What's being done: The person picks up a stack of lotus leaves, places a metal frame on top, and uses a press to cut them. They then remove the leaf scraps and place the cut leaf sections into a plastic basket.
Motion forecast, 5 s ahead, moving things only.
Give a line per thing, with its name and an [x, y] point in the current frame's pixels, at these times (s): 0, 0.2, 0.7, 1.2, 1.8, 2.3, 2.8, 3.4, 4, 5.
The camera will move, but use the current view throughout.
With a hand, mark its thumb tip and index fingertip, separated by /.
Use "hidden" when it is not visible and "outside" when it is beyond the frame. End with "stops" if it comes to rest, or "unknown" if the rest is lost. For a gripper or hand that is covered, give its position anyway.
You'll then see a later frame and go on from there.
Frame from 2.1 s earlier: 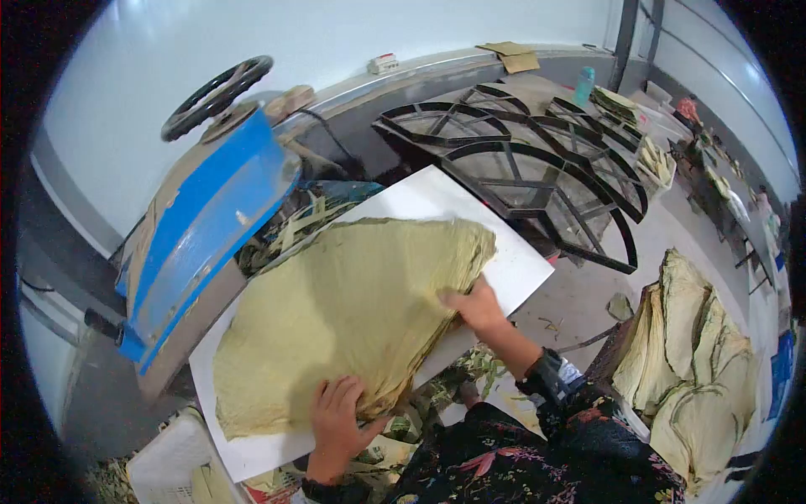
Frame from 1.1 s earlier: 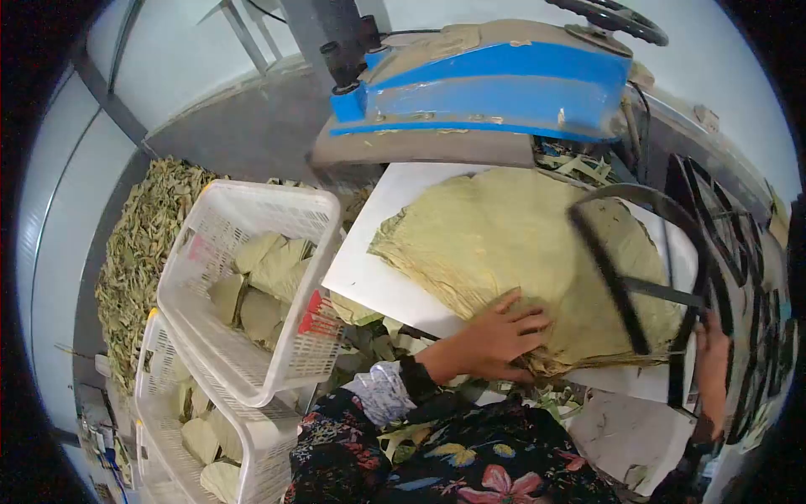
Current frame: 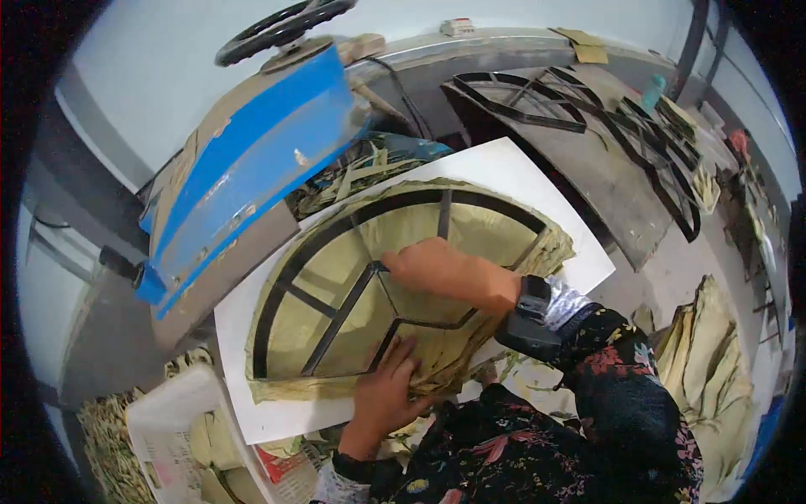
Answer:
stack of lotus leaves: [397, 283] [403, 283] [393, 291] [358, 327] [350, 344] [356, 348] [355, 348] [347, 344] [346, 338] [349, 345]
fan-shaped black metal cutting frame: [384, 271] [386, 267] [388, 269] [374, 281] [349, 318] [358, 310] [361, 300] [360, 288] [364, 273] [379, 268]
left hand: [437, 394]/[414, 365] [438, 393]/[415, 363] [434, 397]/[412, 362] [428, 404]/[400, 375] [413, 421]/[412, 411] [401, 406]/[404, 392] [374, 404]/[379, 391] [355, 387]/[374, 383] [368, 376]/[382, 379] [395, 411]/[381, 391]
right hand: [402, 273]/[398, 264] [403, 273]/[400, 262] [400, 277]/[400, 263] [399, 285]/[390, 261] [405, 387]/[402, 371] [408, 369]/[409, 366] [406, 359]/[408, 357] [393, 361]/[401, 352] [388, 355]/[391, 350] [405, 395]/[396, 381]

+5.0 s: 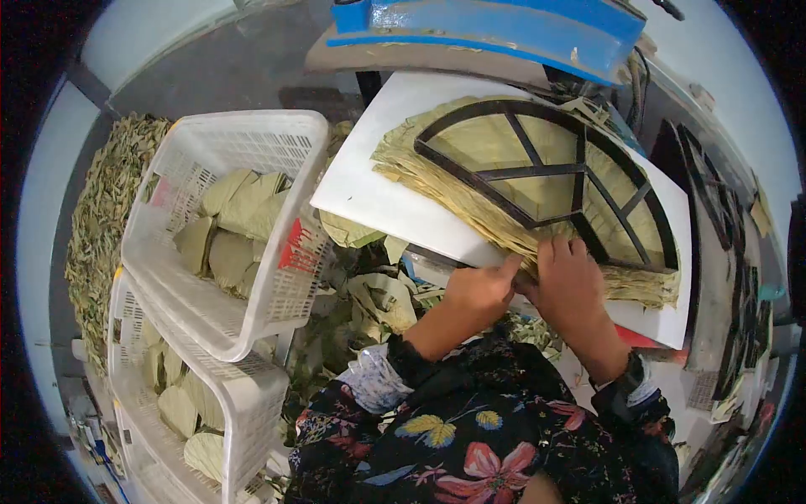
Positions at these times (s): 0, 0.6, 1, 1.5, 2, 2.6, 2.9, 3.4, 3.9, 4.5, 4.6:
stack of lotus leaves: [535, 195] [539, 192] [557, 186] [606, 217] [619, 229] [630, 231] [632, 228] [619, 220] [621, 228] stops
fan-shaped black metal cutting frame: [564, 174] [564, 174] [564, 174] [564, 174] [570, 181] [584, 179] [591, 176] [583, 174] [587, 181] [591, 182] [594, 184]
left hand: [506, 283]/[514, 255] [503, 280]/[511, 271] [507, 265]/[508, 258] [609, 287]/[623, 255] [607, 266]/[624, 253] [621, 261]/[639, 244] [630, 256]/[645, 241] [616, 261]/[629, 246] [605, 271]/[637, 246] stops
right hand: [537, 274]/[549, 256] [548, 265]/[557, 250] [550, 272]/[555, 258] [602, 331]/[615, 315] [608, 322]/[621, 295] [617, 300]/[624, 282] [633, 284]/[627, 275] [626, 274]/[617, 274] [627, 303]/[618, 290] [633, 296]/[620, 281] [631, 294]/[617, 278]

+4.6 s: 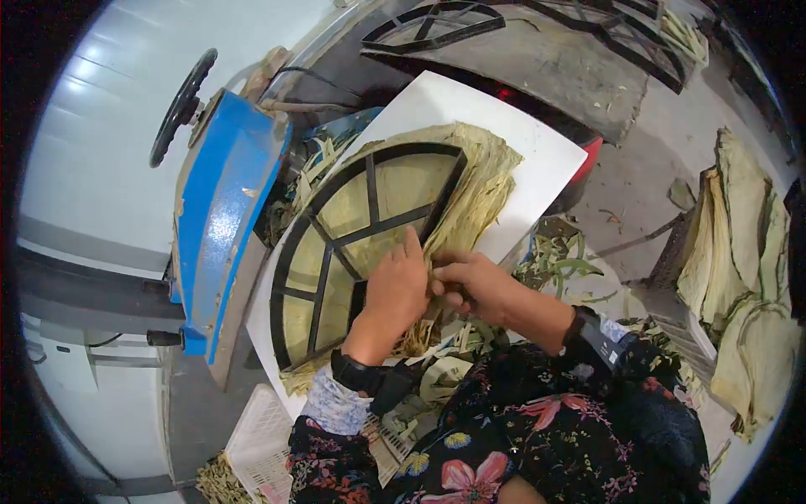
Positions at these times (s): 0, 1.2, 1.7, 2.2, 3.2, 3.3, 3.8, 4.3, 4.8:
stack of lotus leaves: [380, 248] [385, 249] [383, 249] [381, 245] [383, 246] [381, 252] [357, 261] [355, 278] [375, 269]
blue swing arm of the cutting press: [227, 220] [227, 220] [227, 220] [227, 220] [227, 220] [227, 220] [227, 220] [241, 229] [242, 225]
left hand: [419, 276]/[406, 231] [420, 280]/[405, 239] [415, 275]/[409, 245] [410, 274]/[408, 247] [422, 268]/[411, 240] [422, 277]/[410, 251] [363, 307]/[338, 274] [157, 348]/[154, 351] [157, 332]/[159, 333]
right hand: [437, 275]/[431, 266] [487, 302]/[474, 266] [464, 284]/[463, 251] [445, 261]/[442, 272] [487, 273]/[467, 247] [486, 271]/[465, 245] [457, 314]/[428, 283] [418, 364]/[386, 346] [421, 362]/[393, 346]

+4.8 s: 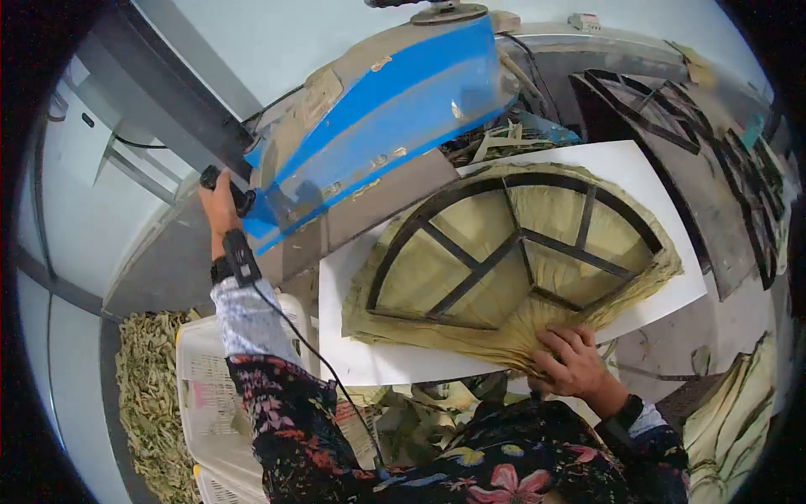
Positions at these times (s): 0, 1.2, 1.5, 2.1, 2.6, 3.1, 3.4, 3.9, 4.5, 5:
stack of lotus leaves: [516, 268] [622, 251] [622, 251] [622, 251] [622, 251] [622, 251] [622, 251] [622, 251] [622, 251] [521, 258]
blue swing arm of the cutting press: [371, 132] [437, 184] [443, 186] [439, 186] [490, 180] [522, 184] [542, 177] [542, 176] [427, 183] [376, 120]
left hand: [225, 167]/[224, 170] [226, 232]/[244, 224] [244, 243]/[260, 235] [246, 247]/[263, 237] [347, 259]/[379, 229] [531, 271]/[515, 237] [591, 274]/[589, 245] [587, 274]/[591, 259] [332, 310]/[282, 273] [483, 347]/[469, 314]
right hand: [539, 380]/[535, 354] [469, 275]/[446, 301] [491, 288]/[469, 312] [503, 283]/[477, 300] [699, 214]/[671, 236] [730, 182]/[712, 201] [728, 175]/[716, 195] [730, 172]/[713, 190] [589, 307]/[592, 241] [633, 223]/[650, 202]

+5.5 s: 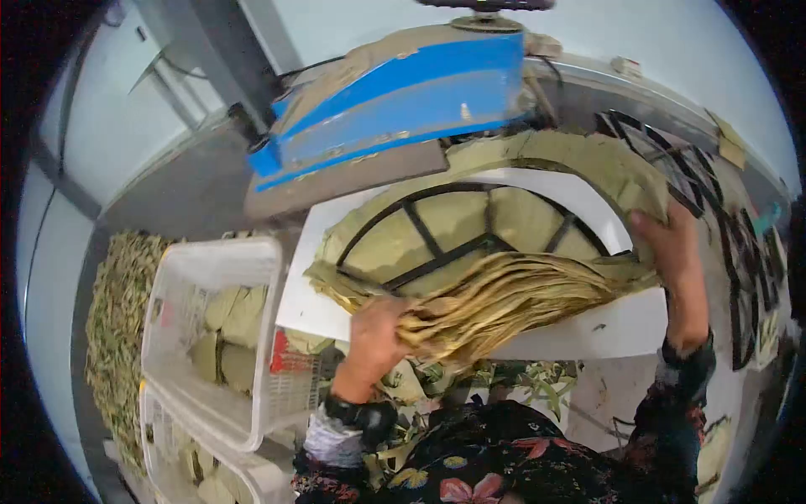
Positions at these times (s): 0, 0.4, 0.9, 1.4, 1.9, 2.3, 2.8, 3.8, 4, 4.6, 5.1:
stack of lotus leaves: [472, 239] [472, 239] [472, 239] [501, 274] [562, 277] [542, 278] [464, 238] [377, 333] [257, 341] [208, 367] hidden
fan-shaped black metal cutting frame: [485, 242] [485, 242] [490, 240] [485, 270] [598, 244] [683, 274] [680, 236] hidden hidden hidden [691, 236]
bunch of leaf edge scraps: [504, 296] [377, 474] hidden hidden hidden hidden hidden hidden hidden hidden hidden
left hand: [425, 341]/[412, 307] [355, 476]/[332, 458] [445, 265]/[461, 239] [448, 302]/[472, 294] [544, 368]/[561, 332] [539, 353]/[553, 326] [403, 305]/[390, 280] [344, 386]/[347, 363] [240, 383]/[235, 359] [181, 378]/[172, 375] [370, 416]/[379, 400]
right hand: [634, 219]/[630, 198] [475, 403]/[454, 395] [511, 261]/[516, 242] [516, 297]/[520, 286] [659, 286]/[669, 271] [710, 302]/[719, 297] [693, 260]/[701, 241] [427, 293]/[426, 275] [438, 298]/[433, 275] [445, 290]/[441, 272] [403, 468]/[398, 455]

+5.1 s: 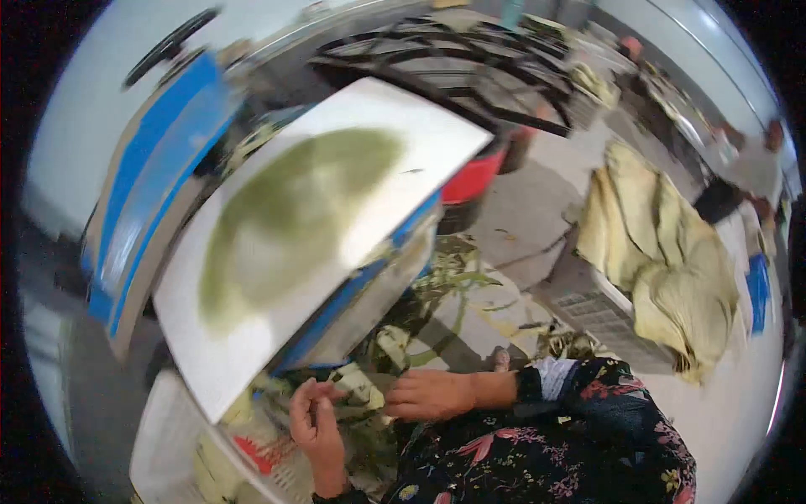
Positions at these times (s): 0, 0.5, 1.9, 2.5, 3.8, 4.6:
bundle of folded lotus leaves: [683, 309] [683, 309] [689, 306] [702, 205] [522, 193] [556, 249]
left hand: [323, 401]/[313, 381] [548, 315]/[541, 311] [604, 303]/[600, 299] [694, 267]/[694, 269] [592, 287]/[576, 273] [575, 285]/[565, 272]
right hand: [412, 417]/[392, 411] [661, 304]/[674, 289] [703, 323]/[704, 334] [717, 260]/[720, 264] [673, 284]/[668, 266] [724, 249]/[729, 245]

